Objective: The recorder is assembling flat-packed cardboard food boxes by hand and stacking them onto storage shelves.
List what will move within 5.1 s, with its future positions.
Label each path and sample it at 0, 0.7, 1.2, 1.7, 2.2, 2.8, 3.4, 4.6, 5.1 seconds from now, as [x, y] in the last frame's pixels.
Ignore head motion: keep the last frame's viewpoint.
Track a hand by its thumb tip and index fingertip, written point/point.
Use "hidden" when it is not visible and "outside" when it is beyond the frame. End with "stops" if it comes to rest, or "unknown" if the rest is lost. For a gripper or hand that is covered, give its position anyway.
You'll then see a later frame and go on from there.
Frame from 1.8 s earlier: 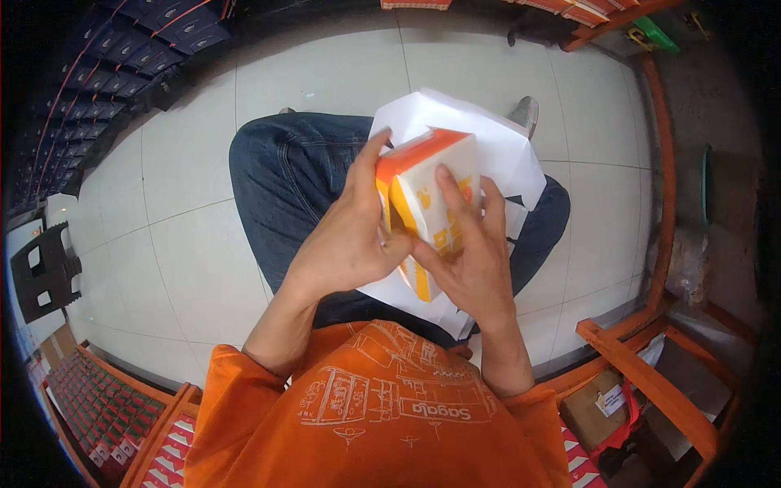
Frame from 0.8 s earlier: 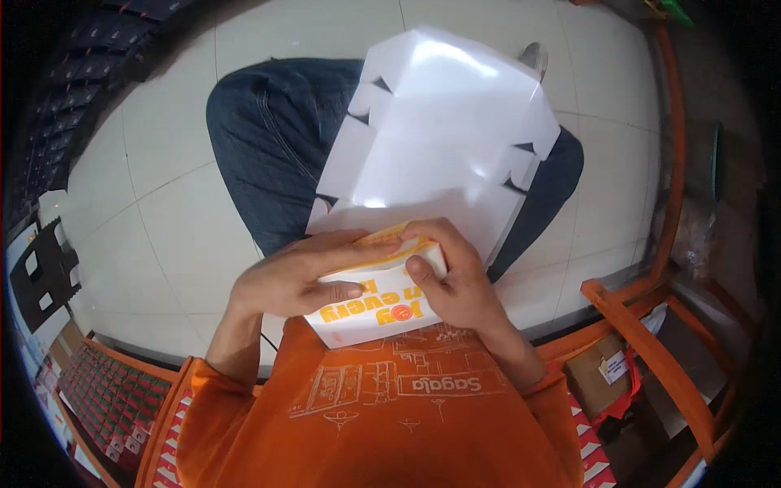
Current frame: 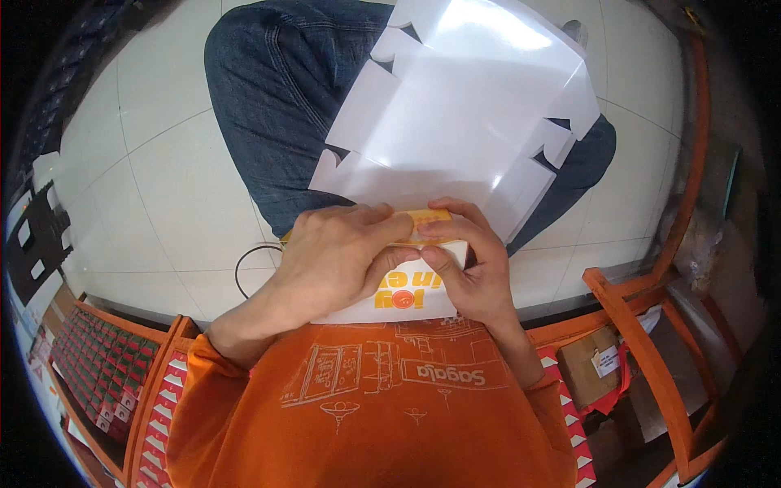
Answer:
white printed food box with orange and green ends: [390, 271] outside hidden hidden hidden hidden hidden hidden hidden
white printed food box with orange and green ends: [458, 122] [458, 122] [458, 122] [458, 122] [448, 97] [489, 69] [509, 54] [472, 130] [484, 142]
left hand: [413, 255]/[402, 233] outside unknown
right hand: [424, 255]/[423, 230] outside unknown

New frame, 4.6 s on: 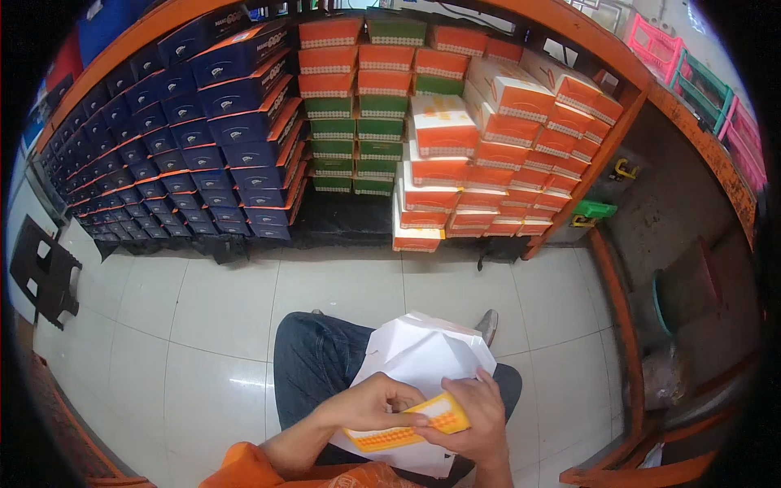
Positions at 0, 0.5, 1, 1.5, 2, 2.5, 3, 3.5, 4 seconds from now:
white printed food box with orange and green ends: [412, 396] [418, 401] [412, 387] [414, 389] [404, 394] [413, 392] [371, 391] [407, 399] [370, 414]
left hand: [421, 428]/[427, 410] [411, 423]/[418, 413] [401, 423]/[400, 424] [404, 388]/[416, 374] [415, 382]/[421, 370] [418, 401]/[427, 376] [335, 427]/[354, 354] [390, 430]/[401, 351] [351, 411]/[369, 361]
right hand: [419, 431]/[449, 382] [408, 420]/[429, 377] [437, 413]/[441, 403] [416, 437]/[427, 419] [434, 410]/[437, 391] [432, 409]/[438, 365] [441, 399]/[443, 381] [426, 419]/[426, 382] [423, 427]/[423, 391]

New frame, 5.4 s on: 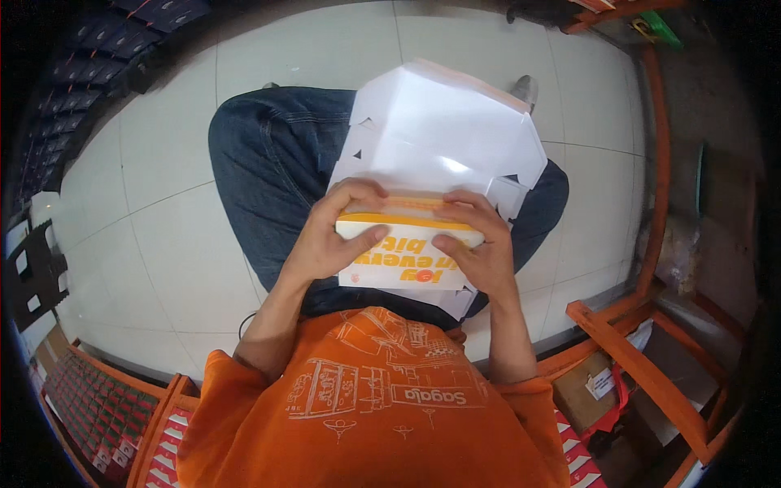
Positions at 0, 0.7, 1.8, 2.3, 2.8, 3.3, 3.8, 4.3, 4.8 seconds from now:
white printed food box with orange and green ends: [403, 246] [385, 295] [388, 302] [383, 251] [343, 169] hidden hidden hidden hidden
white printed food box with orange and green ends: [439, 152] [439, 152] [439, 152] [439, 152] [439, 152] [439, 152] [439, 152] [427, 189] [406, 190]
stack of flat white box blanks: [439, 161] [439, 161] [439, 161] [439, 161] [439, 161] [439, 161] [439, 161] [431, 192] [407, 191]
left hand: [380, 232]/[373, 218] [359, 280]/[360, 265] [388, 291]/[397, 264] [335, 217]/[343, 195] [274, 105]/[285, 61] unknown
right hand: [436, 242]/[444, 214] [414, 300]/[418, 270] [410, 304]/[410, 272] [455, 227]/[445, 214] [419, 151]/[421, 116] [693, 48]/[675, 18] [549, 150]/[560, 141] [469, 99]/[475, 96] [415, 89]/[421, 88]

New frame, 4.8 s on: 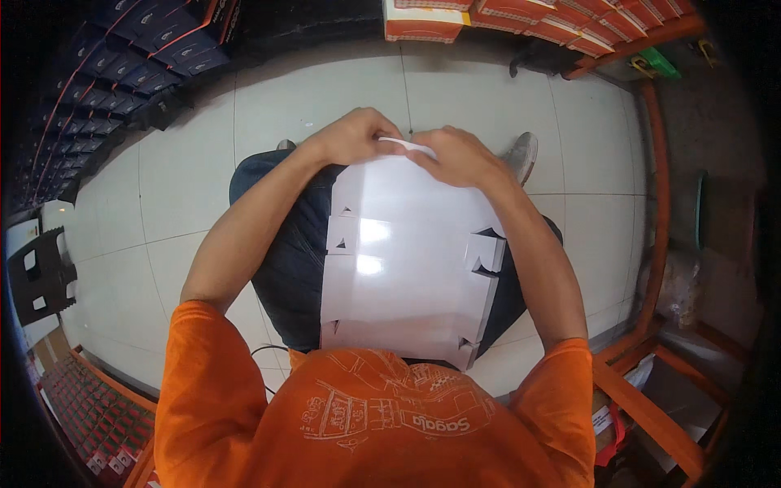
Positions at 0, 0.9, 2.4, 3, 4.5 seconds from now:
stack of flat white box blanks: [409, 261] [412, 256] [401, 273] [404, 274] [462, 260]
left hand: [399, 153]/[394, 149] [403, 157]/[393, 164] [445, 149]/[427, 156] [435, 148]/[416, 158] [474, 317]/[461, 267]
right hand: [420, 155]/[425, 152] [431, 159]/[437, 163] [432, 168]/[443, 165] [441, 161]/[452, 179] [557, 269]/[532, 269]

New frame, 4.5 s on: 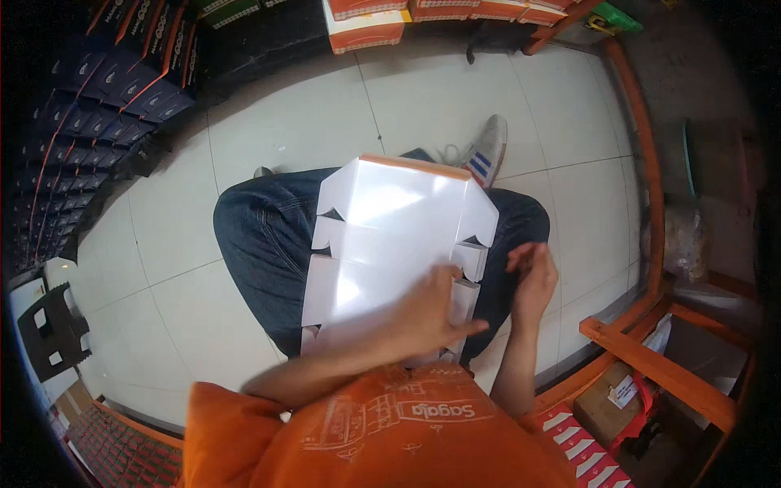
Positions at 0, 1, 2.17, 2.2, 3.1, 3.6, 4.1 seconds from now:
white printed food box with orange and green ends: [397, 250] [407, 272] [367, 318] [361, 317] [401, 299] [368, 302] [371, 300]
left hand: [467, 308]/[446, 260] [411, 306]/[422, 290] [337, 322]/[338, 333] [339, 325]/[337, 336] [415, 353]/[424, 323] [369, 334]/[373, 334] [375, 347]/[380, 339]
right hand: [543, 243]/[519, 249] [468, 343]/[485, 328] [400, 321]/[398, 292] [398, 314]/[401, 282] [457, 286]/[474, 262] [423, 332]/[431, 309] [419, 345]/[436, 326]

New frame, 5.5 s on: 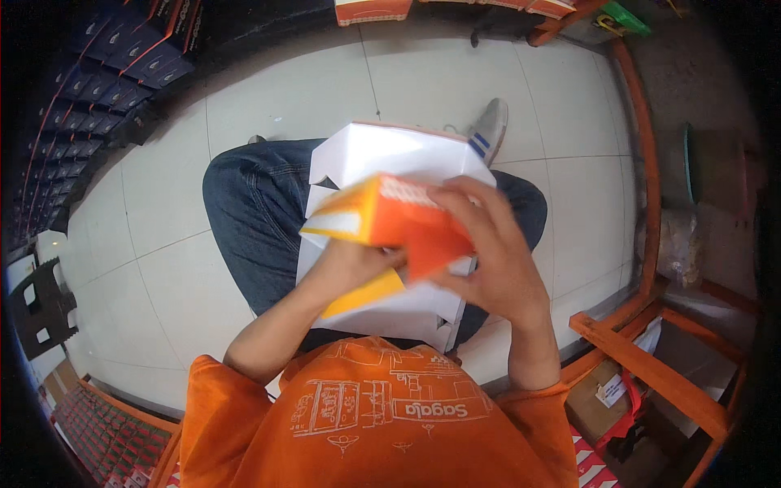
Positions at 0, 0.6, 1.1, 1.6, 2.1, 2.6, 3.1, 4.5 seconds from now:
white printed food box with orange and green ends: [390, 232] [335, 269] [391, 265] [353, 272] [386, 252] [387, 256] [388, 246] hidden
left hand: [417, 243]/[414, 205] [298, 322]/[291, 219] [370, 342]/[356, 181] [255, 236]/[263, 197] [343, 243]/[342, 218] [349, 238]/[349, 224] [333, 209]/[348, 207] unknown
right hand: [427, 278]/[426, 206] [435, 270]/[435, 217] [441, 355]/[408, 253] [410, 298]/[412, 228] [421, 257]/[439, 241] [429, 236]/[434, 222] [438, 230]/[436, 221] [505, 236]/[509, 237]

